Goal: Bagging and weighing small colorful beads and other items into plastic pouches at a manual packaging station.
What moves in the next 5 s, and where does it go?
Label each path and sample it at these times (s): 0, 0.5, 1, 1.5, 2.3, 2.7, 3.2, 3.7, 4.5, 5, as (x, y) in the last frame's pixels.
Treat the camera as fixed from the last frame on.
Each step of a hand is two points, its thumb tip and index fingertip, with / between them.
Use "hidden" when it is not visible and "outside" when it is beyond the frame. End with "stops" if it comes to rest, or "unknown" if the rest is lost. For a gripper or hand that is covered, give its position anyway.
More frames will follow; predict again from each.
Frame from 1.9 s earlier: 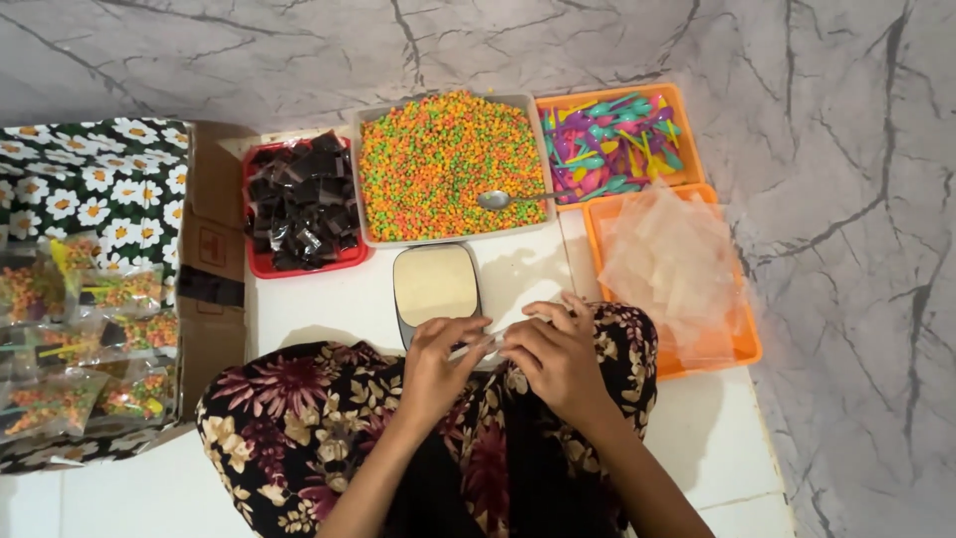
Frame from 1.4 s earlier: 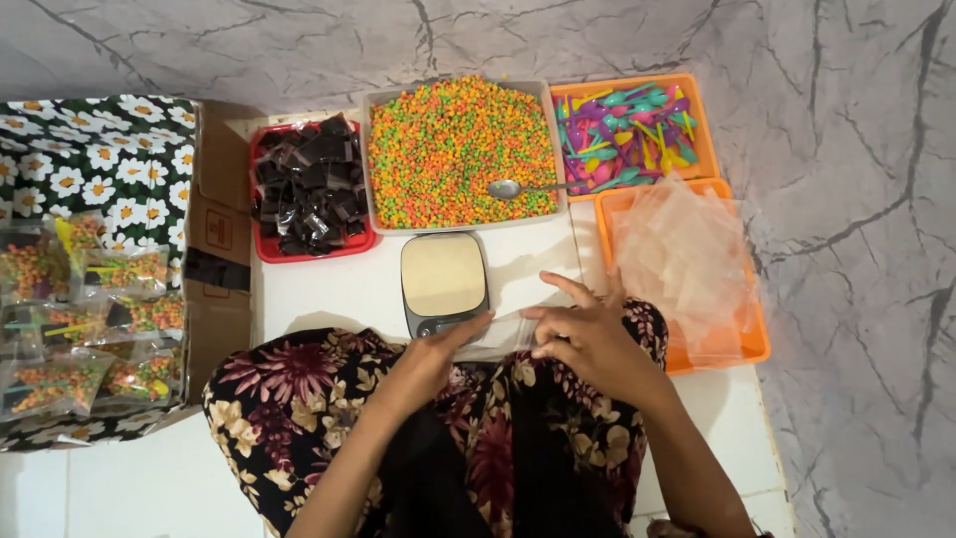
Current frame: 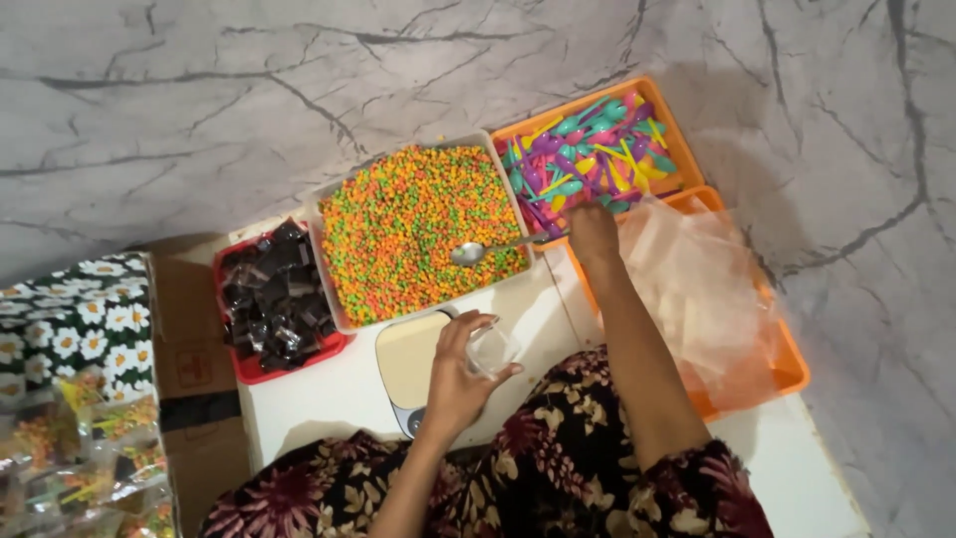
clear plastic pouch: (491, 350) (493, 323) (487, 327) (468, 356) (421, 416) (386, 414) (379, 385) (371, 372) (370, 340) (402, 270)
small yellow plastic spoon: hidden hidden hidden (610, 185) (458, 343) (387, 417) (382, 391) (376, 377) (374, 343) (375, 334)
metal spoon: (490, 250) (490, 250) (490, 250) (490, 250) (490, 250) (490, 250) (493, 236) (490, 238) (474, 236) (457, 226)
left hand: (523, 373)/(495, 323) (527, 347)/(497, 293) (521, 351)/(489, 294) (506, 380)/(470, 320) (443, 431)/(425, 381) (411, 431)/(380, 384) (409, 404)/(377, 359) (401, 385)/(368, 345) (404, 351)/(362, 309) (433, 288)/(388, 248)
right hand: (572, 226)/(567, 218) (565, 225)/(567, 222) (569, 225)/(568, 219) (597, 199)/(616, 169) (413, 425)/(412, 433) (474, 292)/(471, 285) (524, 228)/(527, 219) (516, 217)/(518, 206) (493, 216)/(488, 209) (491, 199)/(490, 181)

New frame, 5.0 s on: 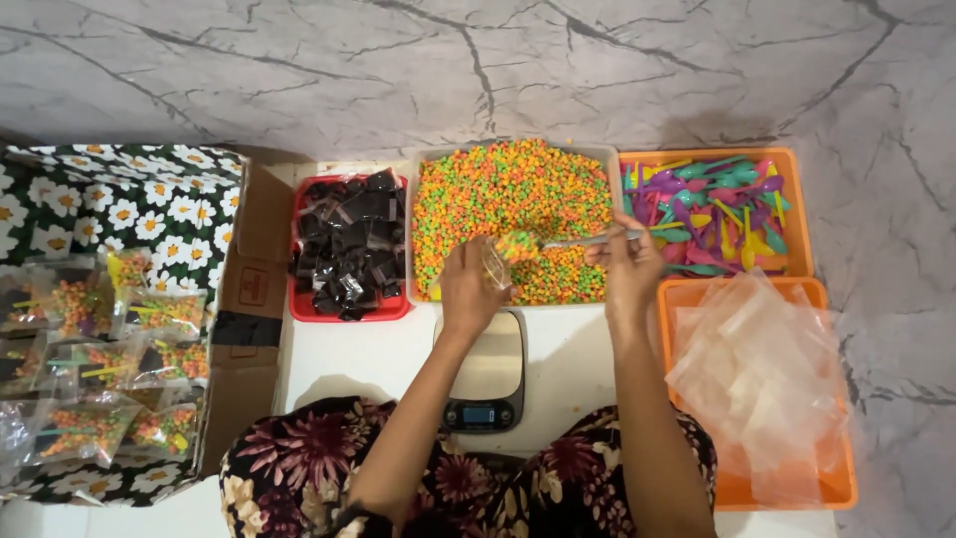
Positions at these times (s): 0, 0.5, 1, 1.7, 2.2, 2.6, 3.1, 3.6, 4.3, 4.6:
clear plastic pouch: (491, 267) (479, 269) (462, 298) (503, 266) (448, 280) (479, 271) (503, 261) (462, 253) (490, 254) (485, 257)
small yellow plastic spoon: (456, 323) (459, 315) (462, 307) hidden hidden hidden hidden (468, 260) hidden hidden
metal spoon: (556, 244) (586, 238) (566, 260) (538, 260) (571, 278) (556, 247) (528, 257) (592, 244) (537, 247) (559, 240)
left hand: (514, 296)/(487, 241) (504, 287)/(478, 240) (489, 322)/(457, 273) (521, 291)/(496, 238) (482, 297)/(445, 253) (501, 303)/(474, 248) (527, 286)/(498, 231) (453, 246)/(446, 211) (513, 283)/(481, 227) (516, 280)/(485, 228)
right hand: (614, 233)/(618, 215) (624, 245)/(626, 226) (589, 250)/(588, 237) (565, 256)/(566, 229) (596, 257)/(592, 243) (610, 236)/(610, 224) (546, 255)/(540, 233) (619, 237)/(620, 222) (588, 241)/(590, 221) (603, 250)/(605, 229)

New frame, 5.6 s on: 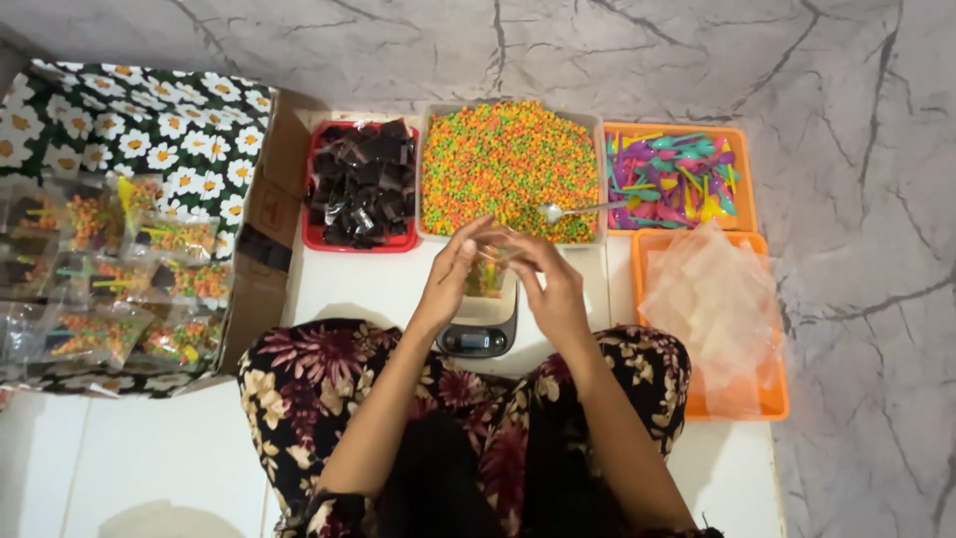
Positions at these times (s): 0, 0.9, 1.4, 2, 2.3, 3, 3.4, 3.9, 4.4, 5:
clear plastic pouch: (487, 269) (481, 290) (481, 290) (481, 290) (481, 290) (480, 277) (452, 258) (422, 239) (408, 241) (431, 254)
small yellow plastic spoon: (484, 275) (474, 294) (474, 294) (474, 294) (474, 294) (477, 281) (454, 262) (421, 243) hidden hidden
left hand: (473, 245)/(492, 217) (379, 333)/(377, 308) (386, 333)/(382, 330) (386, 332)/(374, 346) (383, 333)/(370, 350) (390, 320)/(385, 297) (362, 274)/(359, 263) (326, 221)/(319, 211) (334, 212)/(324, 206) (346, 191)/(341, 186)
right hand: (510, 264)/(508, 240) (522, 293)/(524, 288) (533, 292)/(545, 279) (539, 295)/(547, 284) (533, 294)/(540, 284) (507, 280)/(510, 274) (479, 255)/(479, 247) (446, 236)/(445, 227) (428, 239)/(427, 232) (451, 255)/(451, 247)

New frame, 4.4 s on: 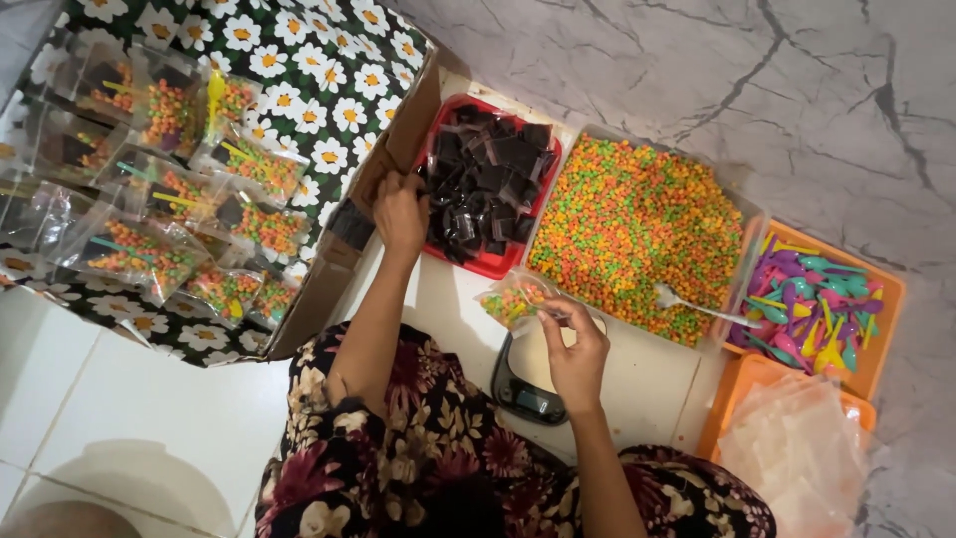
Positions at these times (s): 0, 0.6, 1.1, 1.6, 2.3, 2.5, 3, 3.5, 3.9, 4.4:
clear plastic pouch: (515, 300) (542, 338) (567, 471) outside outside outside outside outside outside outside
small dark brown sachet: (420, 185) (456, 218) (615, 525) outside outside outside outside outside outside hidden
left hand: (427, 200)/(419, 190) (474, 224)/(471, 217) (611, 517)/(628, 501) outside outside outside/(589, 525) outside outside outside outside
right hand: (541, 311)/(544, 305) (567, 353)/(573, 347) (590, 494)/(598, 497) outside outside outside outside outside outside outside

